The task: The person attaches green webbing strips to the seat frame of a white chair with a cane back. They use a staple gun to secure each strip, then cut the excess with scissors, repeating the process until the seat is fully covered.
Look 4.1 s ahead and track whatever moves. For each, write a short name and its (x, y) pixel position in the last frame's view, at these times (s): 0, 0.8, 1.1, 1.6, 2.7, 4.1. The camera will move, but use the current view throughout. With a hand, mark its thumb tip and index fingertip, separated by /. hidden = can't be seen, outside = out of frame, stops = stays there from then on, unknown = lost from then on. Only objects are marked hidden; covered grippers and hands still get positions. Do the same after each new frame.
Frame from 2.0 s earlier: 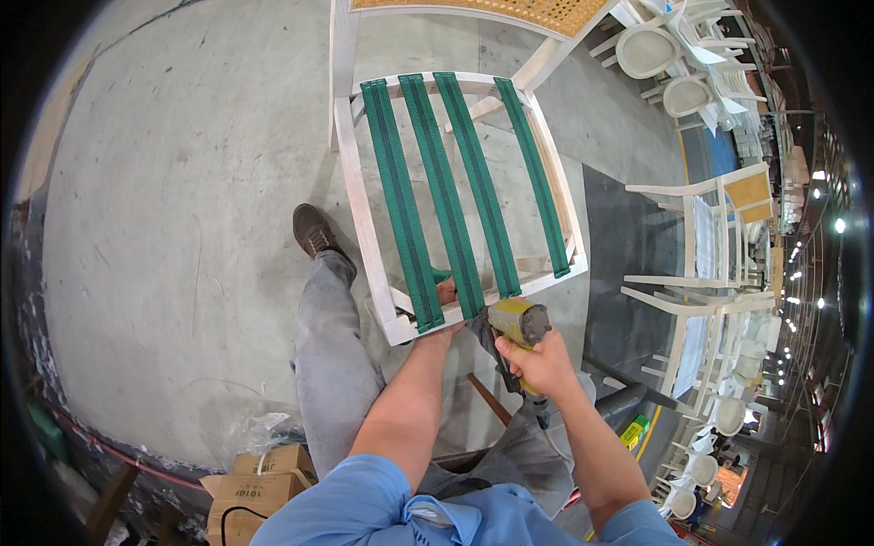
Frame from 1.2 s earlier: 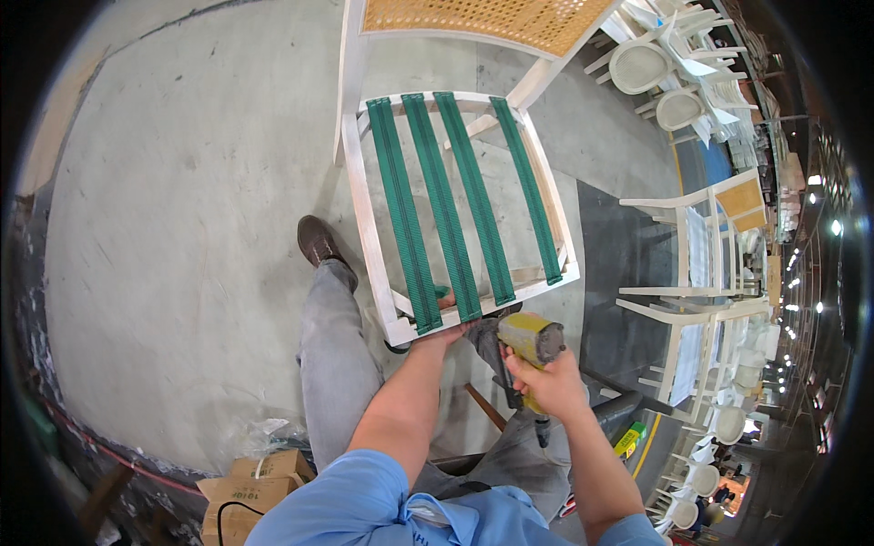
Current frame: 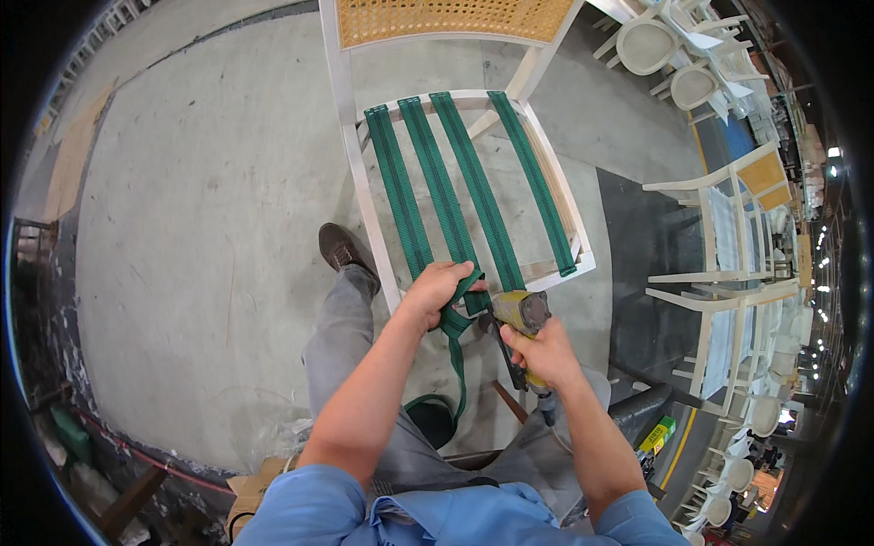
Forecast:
yellow pneumatic staple gun: (520, 328) (517, 342) (669, 422) (626, 452) (633, 446) (633, 446)
scissors with red and white handles: hidden hidden (619, 506) hidden (601, 501) (529, 359)
green webbing strip from a roll: (460, 298) (455, 303) (448, 320) (434, 352) outside (446, 367)
left hand: (471, 260)/(477, 274) (473, 264)/(478, 281) (466, 310)/(453, 300) (439, 359)/(427, 329) unknown
right hand: (500, 331)/(508, 316) (501, 344)/(509, 332) (657, 411)/(656, 403) (633, 429)/(620, 430) (609, 497)/(618, 493) (534, 377)/(537, 353)

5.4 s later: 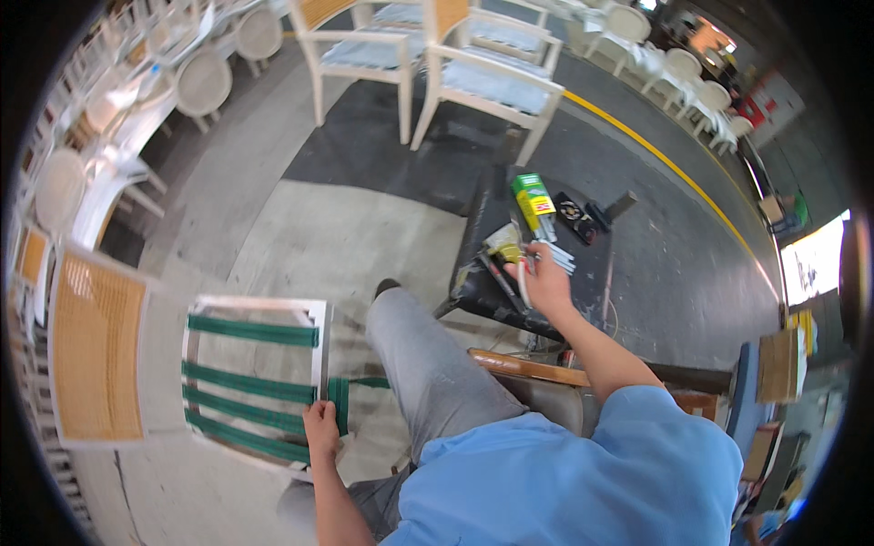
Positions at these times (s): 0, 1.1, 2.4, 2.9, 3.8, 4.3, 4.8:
scissors with red and white handles: (527, 270) (581, 300) stops
green webbing strip from a roll: (337, 403) (301, 431) (317, 426) (296, 401) (284, 372) (296, 377) (282, 391)
left hand: (330, 401)/(329, 403) (278, 446)/(276, 431) (286, 434)/(286, 429) (261, 405)/(252, 404) (240, 364)/(219, 355) (245, 360)/(222, 348) (232, 364)/(208, 347)
right hand: (507, 267)/(532, 248) (345, 456)/(328, 437) (293, 423)/(281, 417) (262, 391)/(255, 386) (218, 349)/(218, 347) (361, 245)/(360, 241) (532, 275)/(539, 267)

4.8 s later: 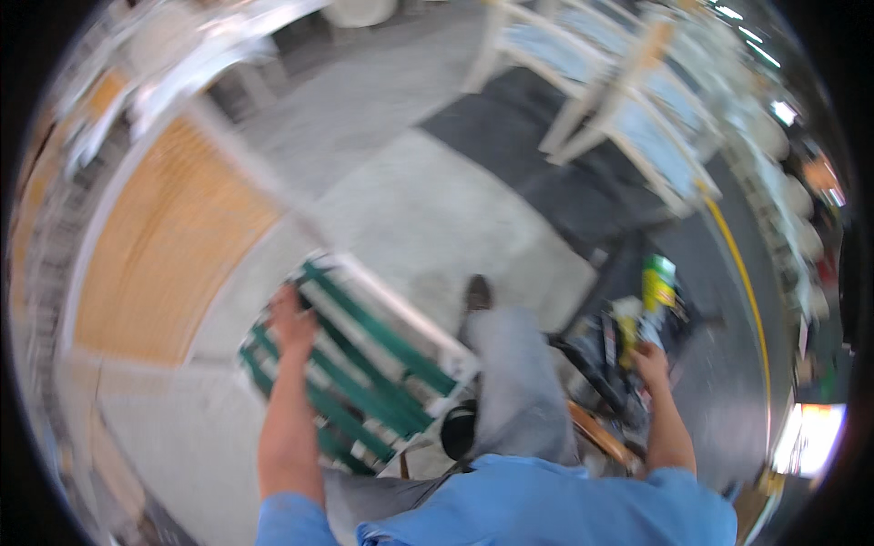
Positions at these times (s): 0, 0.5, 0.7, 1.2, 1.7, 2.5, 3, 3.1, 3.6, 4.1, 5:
yellow pneumatic staple gun: (625, 330) (632, 313) (575, 283) (319, 284) (320, 281) (323, 283) (331, 282) (330, 280) (388, 265) (688, 330) (629, 327)
green webbing strip from a roll: (348, 352) (355, 347) (358, 344) (361, 349) (357, 347) (359, 344) (358, 346) (361, 346) (357, 347) (347, 353) (433, 422)
right hand: (630, 348)/(636, 343) (622, 329)/(626, 296) (560, 272)/(560, 259) (290, 285)/(304, 285) (288, 286)/(303, 286) (287, 293)/(299, 294) (292, 292)/(305, 294) (291, 292)/(304, 294) (330, 274)/(342, 267) (691, 314)/(687, 312) (660, 294)/(657, 283)

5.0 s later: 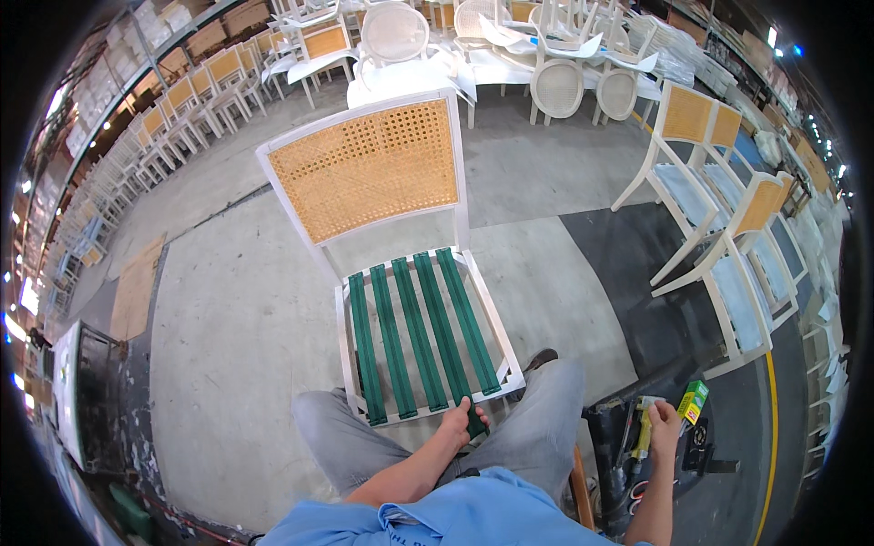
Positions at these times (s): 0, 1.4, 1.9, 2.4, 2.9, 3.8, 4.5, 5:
green webbing strip from a roll: (472, 416) (460, 393) (466, 379) (464, 372) (460, 365) (453, 382) (455, 371) (460, 356)
left hand: (464, 393)/(478, 403) (476, 407)/(474, 408) (467, 370)/(465, 341) (467, 371)/(467, 342) (469, 372)/(467, 344) (446, 363)/(452, 362) (449, 362)/(455, 360) (457, 333)/(463, 331)
right hand: (651, 407)/(653, 401) (457, 381)/(455, 390) (460, 374)/(460, 379) (480, 365)/(458, 373) (470, 342)/(456, 339) (476, 349)/(462, 350) (471, 342)/(460, 350) (593, 384)/(588, 384)

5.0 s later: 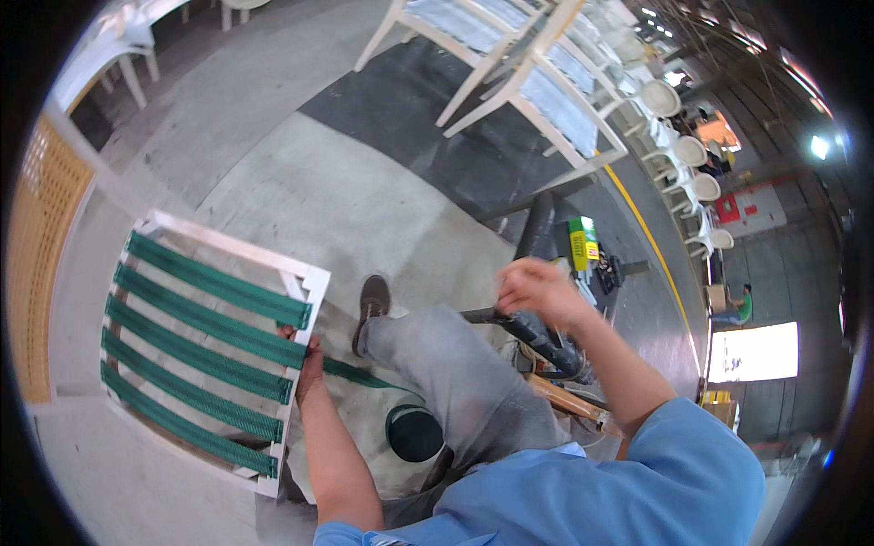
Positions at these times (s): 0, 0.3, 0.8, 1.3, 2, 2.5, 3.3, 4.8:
yellow pneumatic staple gun: (559, 301) (559, 303) (505, 303) (332, 337) (332, 349) (387, 334) (337, 330) (559, 307)
green webbing strip from a roll: (303, 358) (307, 358) (307, 332) (308, 322) (309, 317) (329, 331) (269, 349) (295, 372)
left hand: (277, 332)/(281, 325) (276, 337)/(279, 330) (275, 327)/(284, 313) (283, 327)/(289, 309) (285, 323)/(295, 316) (345, 344)/(339, 333) (250, 332)/(256, 324) (296, 359)/(276, 349)
right hand: (510, 275)/(500, 277) (561, 308)/(562, 295) (498, 304)/(498, 273) (339, 356)/(322, 317) (335, 367)/(320, 328) (378, 347)/(368, 297) (331, 349)/(321, 312) (549, 290)/(544, 296)

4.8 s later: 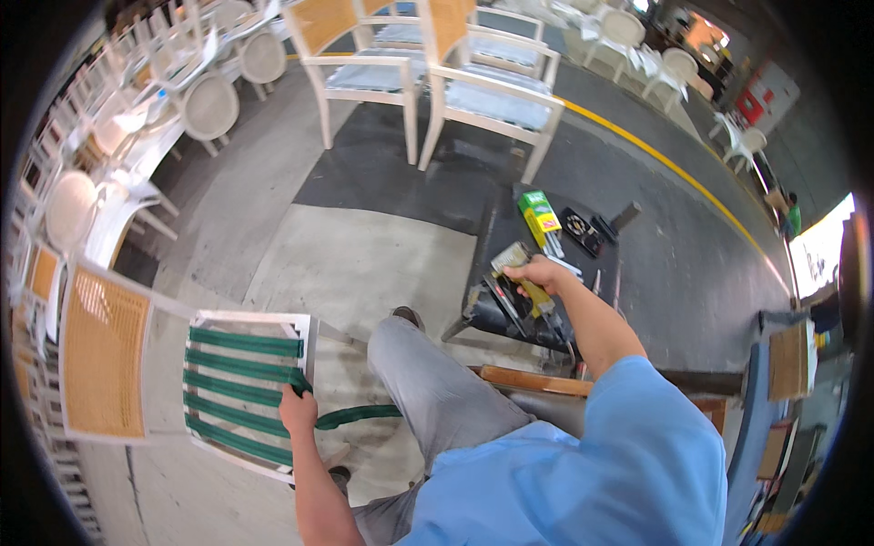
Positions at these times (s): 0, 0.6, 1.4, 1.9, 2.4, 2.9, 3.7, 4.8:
white chair with cane back: (198, 375) (198, 375) (198, 375) (198, 375) (198, 375) (198, 375) (198, 375) (234, 331)
scissors with red and white handles: (595, 289) (583, 309) (362, 378) (365, 384) (347, 375) (601, 288) (570, 330) hidden
green webbing strip from a roll: (307, 399) (351, 427) (330, 431) (331, 434) (334, 448) (357, 463) (367, 435) (298, 445)
left hand: (304, 388)/(291, 384) (359, 422)/(345, 431) (307, 425)/(313, 422) (309, 423)/(316, 422) (318, 448)/(322, 440) (324, 461)/(339, 451) (339, 417)/(336, 407) (221, 413)/(205, 420)
right hand: (500, 269)/(508, 275) (573, 318)/(593, 293) (393, 371)/(368, 361) (384, 377)/(366, 379) (363, 378)/(346, 367) (594, 293)/(606, 279) (349, 358)/(346, 348) (349, 312)/(374, 290)

